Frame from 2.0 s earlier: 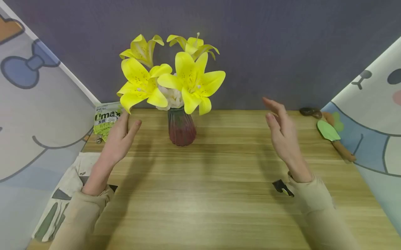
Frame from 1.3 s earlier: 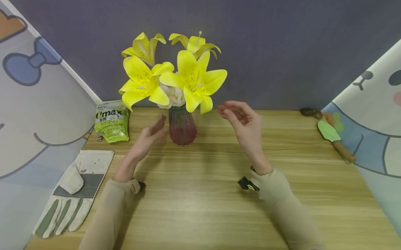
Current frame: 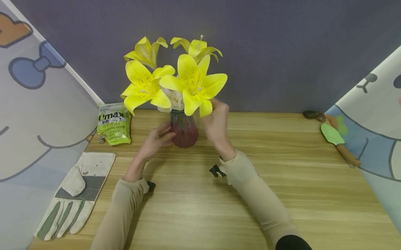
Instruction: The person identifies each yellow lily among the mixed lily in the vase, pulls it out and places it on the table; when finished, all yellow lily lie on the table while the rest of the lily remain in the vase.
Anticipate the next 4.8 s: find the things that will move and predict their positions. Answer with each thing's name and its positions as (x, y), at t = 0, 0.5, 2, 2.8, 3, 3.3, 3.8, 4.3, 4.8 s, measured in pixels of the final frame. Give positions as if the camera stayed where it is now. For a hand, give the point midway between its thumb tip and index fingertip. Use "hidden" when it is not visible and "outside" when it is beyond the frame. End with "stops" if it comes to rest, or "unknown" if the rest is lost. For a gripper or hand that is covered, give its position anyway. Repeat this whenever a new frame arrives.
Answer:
yellow lily with green stem: (195, 87) (207, 84) (247, 73) (254, 62) (257, 59) (262, 54) (284, 52) (299, 56) (319, 58)
right hand: (197, 105) (198, 96) (224, 78) (232, 72) (233, 69) (236, 66) (255, 62) (270, 62) (290, 62)

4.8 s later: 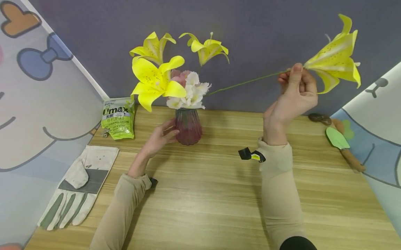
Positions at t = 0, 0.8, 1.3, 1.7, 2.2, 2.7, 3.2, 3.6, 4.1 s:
yellow lily with green stem: (330, 60) (356, 66) (264, 79) (234, 94) (216, 107) (214, 115) stops
right hand: (300, 63) (326, 69) (256, 92) (229, 107) (215, 120) (212, 128) (214, 128) (217, 112) (217, 79)

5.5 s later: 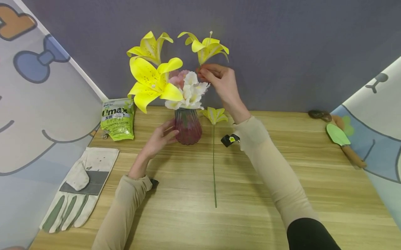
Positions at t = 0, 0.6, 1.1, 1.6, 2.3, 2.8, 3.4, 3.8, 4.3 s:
yellow lily with green stem: (205, 49) (207, 51) (214, 54) (224, 53) (231, 48) (239, 46) (254, 47) (260, 45) (266, 40)
right hand: (199, 65) (198, 67) (202, 69) (209, 67) (214, 63) (221, 61) (234, 60) (239, 57) (242, 54)

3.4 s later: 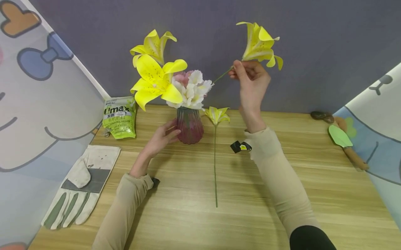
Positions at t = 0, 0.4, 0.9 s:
yellow lily with green stem: (258, 47) (264, 45) (270, 40)
right hand: (237, 59) (243, 57) (246, 54)

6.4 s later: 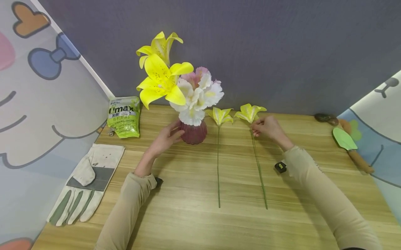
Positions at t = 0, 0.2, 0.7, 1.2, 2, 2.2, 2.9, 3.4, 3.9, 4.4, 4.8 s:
yellow lily with green stem: (165, 81) (165, 81) (165, 81) (165, 81) (165, 81) (165, 81) (163, 81) (158, 81) (156, 81) (158, 81) (161, 83)
right hand: (253, 127) (253, 127) (251, 128) (254, 122) (223, 94) (205, 88) (179, 81) (169, 91) (166, 93) (166, 95) (172, 93)

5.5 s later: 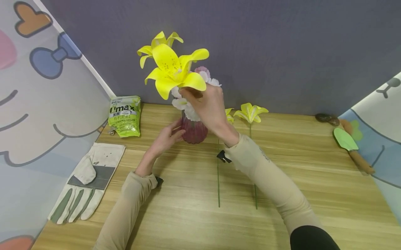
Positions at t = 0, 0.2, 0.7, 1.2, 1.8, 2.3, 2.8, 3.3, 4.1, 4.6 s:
yellow lily with green stem: (176, 72) (183, 68) (204, 63) (226, 55) (238, 45) (257, 39) (263, 37) (253, 34) (298, 30) (333, 29)
right hand: (179, 87) (183, 85) (198, 80) (212, 72) (222, 68) (235, 61) (231, 57) (227, 53) (263, 48) (295, 49)

